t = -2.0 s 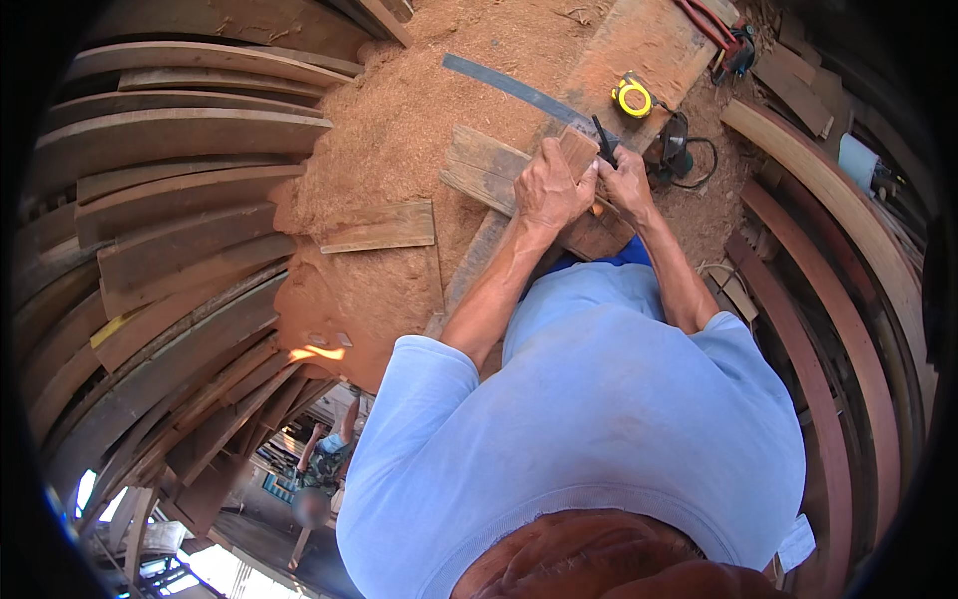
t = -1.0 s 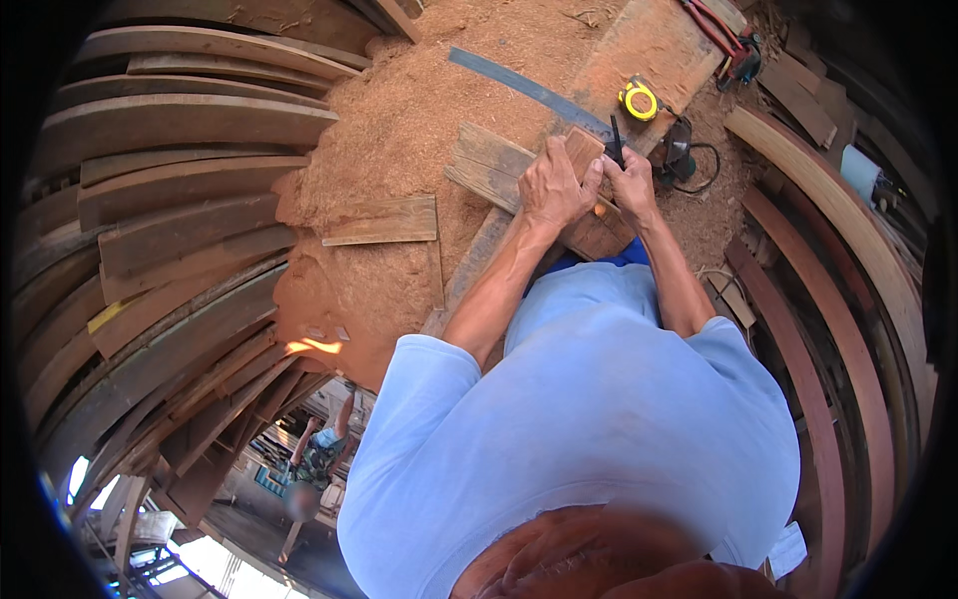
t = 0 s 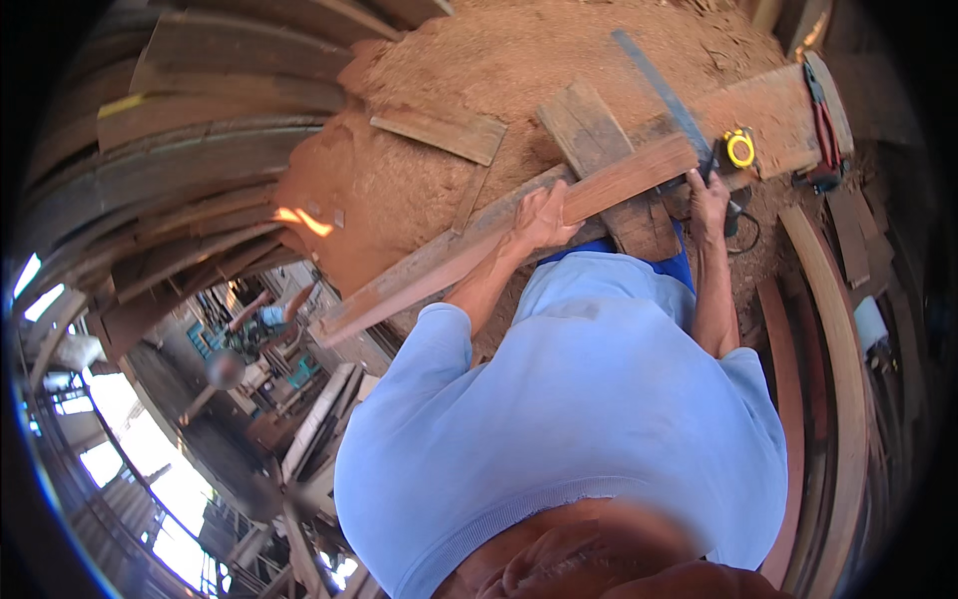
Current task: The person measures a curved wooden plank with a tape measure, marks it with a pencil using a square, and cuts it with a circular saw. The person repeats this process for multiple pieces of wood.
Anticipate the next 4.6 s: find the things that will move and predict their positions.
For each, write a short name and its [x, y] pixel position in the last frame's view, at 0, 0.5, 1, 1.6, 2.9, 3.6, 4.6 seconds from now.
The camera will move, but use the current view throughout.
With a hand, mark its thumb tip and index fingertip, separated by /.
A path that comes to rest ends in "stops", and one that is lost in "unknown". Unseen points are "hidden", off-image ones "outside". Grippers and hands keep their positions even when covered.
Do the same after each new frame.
long reddish wooden plank: [486, 247] [525, 203] [535, 211] [527, 211] [526, 207] [525, 209] [521, 218]
metal try square: [671, 102] [720, 104] [675, 99] [673, 103] [657, 121] stops
black pencil: [711, 162] [752, 178] [705, 165] [697, 163] [697, 186] [701, 179] [721, 189]
left hand: [577, 225]/[561, 186] [567, 150]/[549, 152] [573, 163]/[554, 161] [568, 162]/[551, 165] [656, 206]/[682, 165] [662, 206]/[685, 165] [665, 206]/[682, 166]
right hand: [690, 166]/[689, 164] [727, 179]/[724, 179] [684, 169]/[681, 167] [676, 169]/[673, 168] [669, 188]/[667, 186] [688, 184]/[686, 185] [708, 192]/[706, 188]

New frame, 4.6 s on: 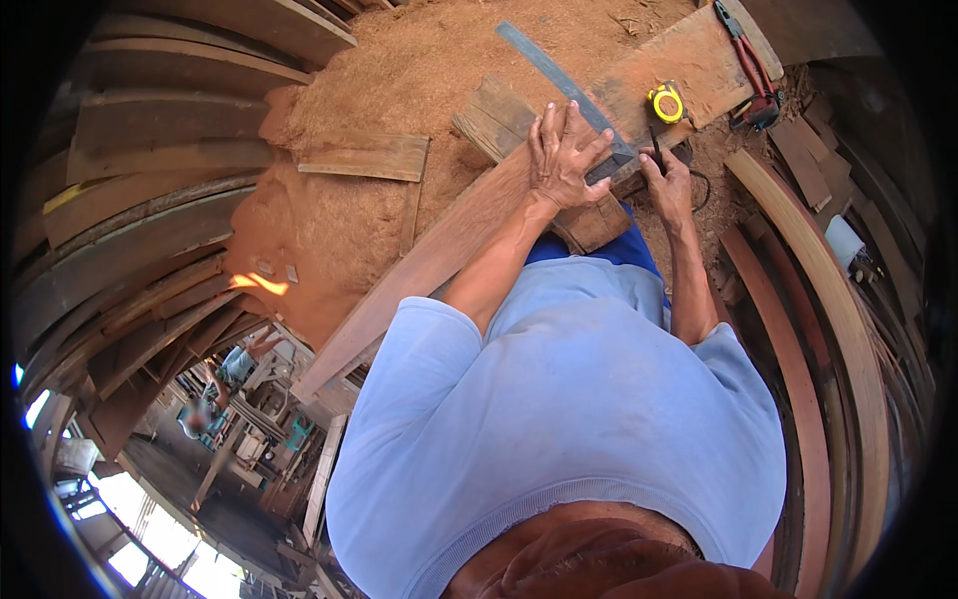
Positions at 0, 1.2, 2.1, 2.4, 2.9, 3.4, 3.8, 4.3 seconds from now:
long reddish wooden plank: [455, 237] [455, 237] [455, 237] [455, 237] [455, 237] [455, 237] [465, 231] [474, 231]
metal try square: [573, 93] [574, 91] [745, 55] [732, 46] stops
black pencil: [657, 151] [640, 130] [763, 87] [740, 84] [714, 80] [713, 93] stops
wooden saw guide board: [365, 157] [365, 157] [365, 157] [365, 157] [365, 157] [316, 173] [326, 176] [355, 128]
left hand: [604, 183]/[611, 138] [602, 182]/[612, 136] [596, 166]/[605, 119] [585, 168]/[589, 127] [424, 204]/[397, 194] [362, 191]/[349, 184] [368, 193]/[363, 191] [438, 178]/[435, 173]
right hand: [644, 157]/[642, 154] [631, 127]/[624, 120] [748, 84]/[748, 94] [724, 88]/[744, 78] [716, 95]/[728, 73] [670, 116]/[687, 102] [591, 91]/[601, 87] [636, 130]/[641, 113]

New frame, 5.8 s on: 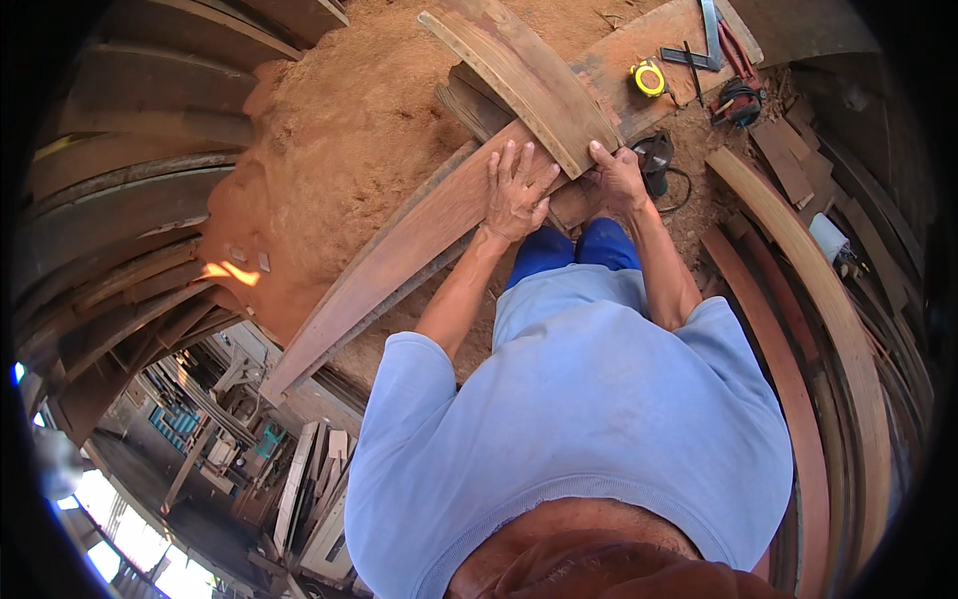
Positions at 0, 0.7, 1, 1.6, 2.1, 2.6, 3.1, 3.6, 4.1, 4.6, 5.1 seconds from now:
teal circular saw: [654, 162] [654, 162] [654, 162] [654, 162] [654, 162] [654, 162] [657, 182] [687, 191] [723, 233] [670, 192] [649, 172]
left hand: [542, 200]/[558, 168] [542, 194]/[559, 162] [542, 195]/[557, 162] [538, 195]/[554, 163] [533, 196]/[552, 164] [513, 219]/[521, 192] [514, 217]/[523, 198] [525, 207]/[536, 176] [532, 193]/[547, 163] [538, 191]/[554, 160] [572, 273]/[547, 251]
right hand: [591, 144]/[586, 135] [591, 134]/[587, 128] [591, 135]/[586, 128] [585, 136]/[583, 126] [640, 175]/[629, 180] [615, 212]/[616, 199] [620, 202]/[619, 188] [672, 201]/[677, 187] [715, 232]/[718, 225] [665, 231]/[669, 201] [644, 196]/[647, 175]

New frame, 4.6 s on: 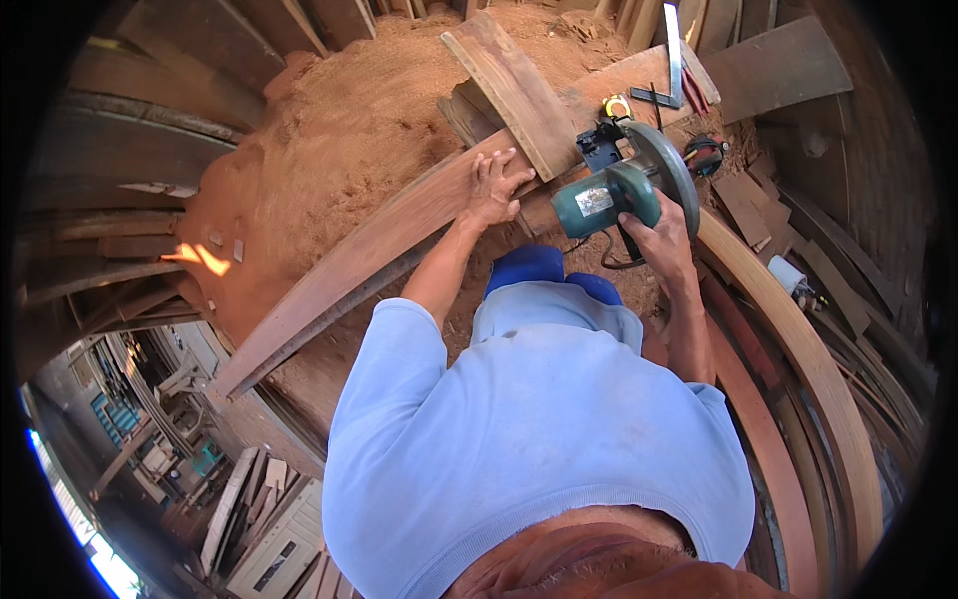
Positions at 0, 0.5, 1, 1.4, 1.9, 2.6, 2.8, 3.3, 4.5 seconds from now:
teal circular saw: [629, 184] [613, 183] [609, 181] [609, 185] [612, 187] [639, 199] [636, 192] [635, 190] [581, 198]
left hand: [514, 204]/[531, 176] [537, 282]/[515, 262] [570, 399]/[565, 394] [491, 243]/[478, 202] [510, 205]/[497, 152] stops
right hand: [625, 217]/[629, 196] [607, 196]/[610, 181] [597, 191]/[600, 172] [597, 198]/[600, 182] [614, 217]/[615, 202] [644, 229]/[644, 213] [642, 221]/[642, 205] [640, 218]/[639, 201] [592, 233]/[596, 222]

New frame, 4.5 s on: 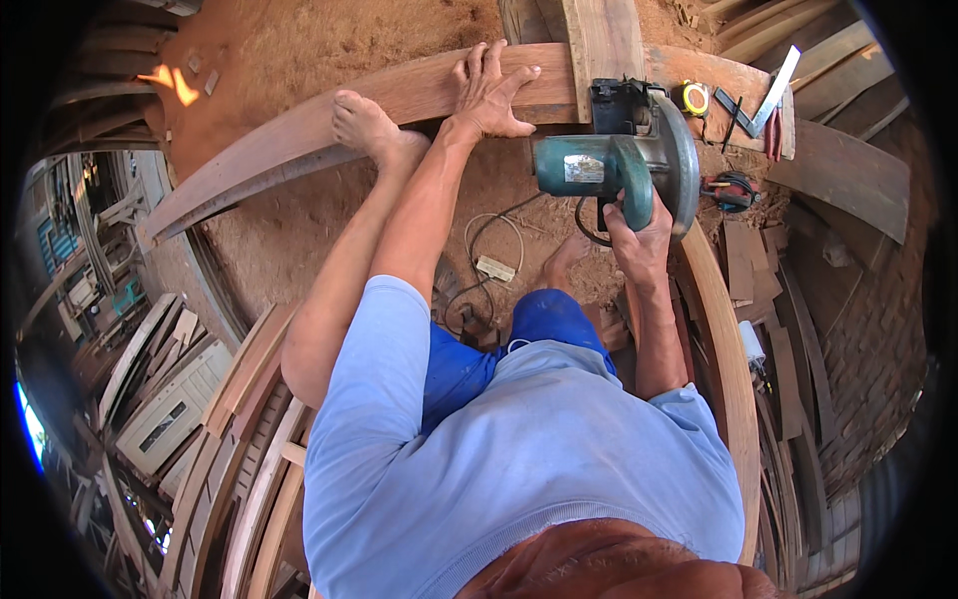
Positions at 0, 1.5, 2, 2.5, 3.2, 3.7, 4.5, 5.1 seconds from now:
teal circular saw: [621, 162] [620, 138] [618, 132] [617, 123] [615, 108] [613, 95] [613, 85] [614, 74]
left hand: [525, 127]/[537, 73] [533, 131]/[540, 76] [532, 131]/[541, 76] [517, 108]/[542, 78] [515, 115]/[545, 77] [527, 135]/[541, 76] stops
right hand: [609, 206]/[618, 196] [607, 186]/[617, 177] [610, 178]/[617, 168] [609, 168]/[617, 158] [608, 152]/[616, 142] [607, 141]/[617, 130] [606, 129]/[615, 116] [603, 115]/[610, 104]

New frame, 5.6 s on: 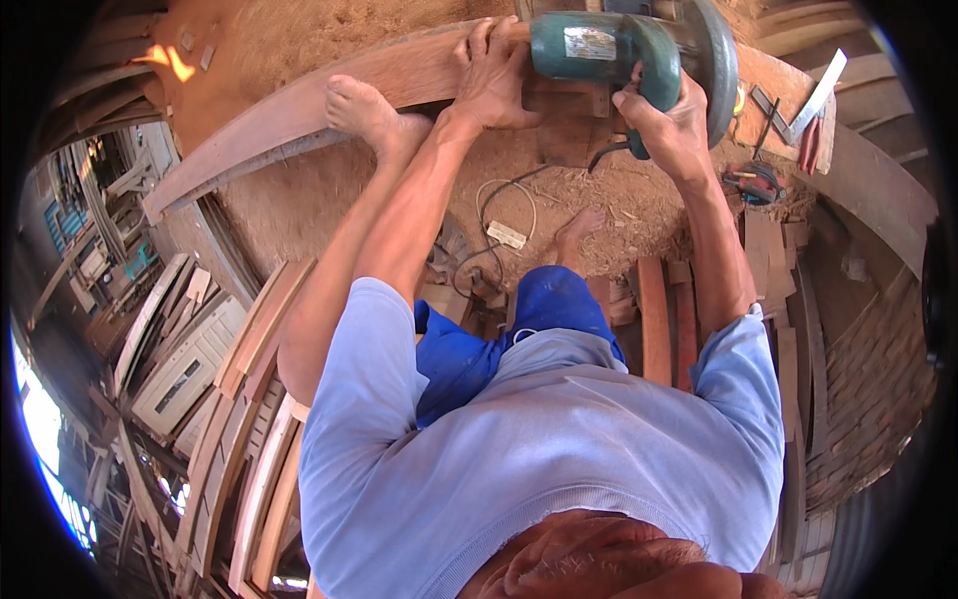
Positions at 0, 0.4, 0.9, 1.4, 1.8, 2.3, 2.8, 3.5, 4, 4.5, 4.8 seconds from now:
teal circular saw: [636, 55] [614, 22] [709, 197] [678, 229] [695, 189] [656, 177] [632, 173] [643, 167] stops
left hand: [532, 114]/[528, 45] [524, 114]/[523, 40] [516, 108]/[526, 39] [508, 103]/[532, 24] [498, 104]/[531, 30] [502, 109]/[533, 34] [503, 106]/[534, 32] [491, 100]/[526, 29] [444, 76]/[452, 9] [443, 59]/outside [444, 54]/outside
right hand: [618, 93]/[625, 76] [601, 41]/[608, 17] [700, 261]/[710, 220] [672, 234]/[681, 223] [677, 191]/[678, 186] [625, 183]/[631, 177] [591, 185]/[596, 175] [702, 193]/[696, 194] [733, 165]/[732, 172] [748, 180]/[745, 185] [747, 183]/[744, 185]

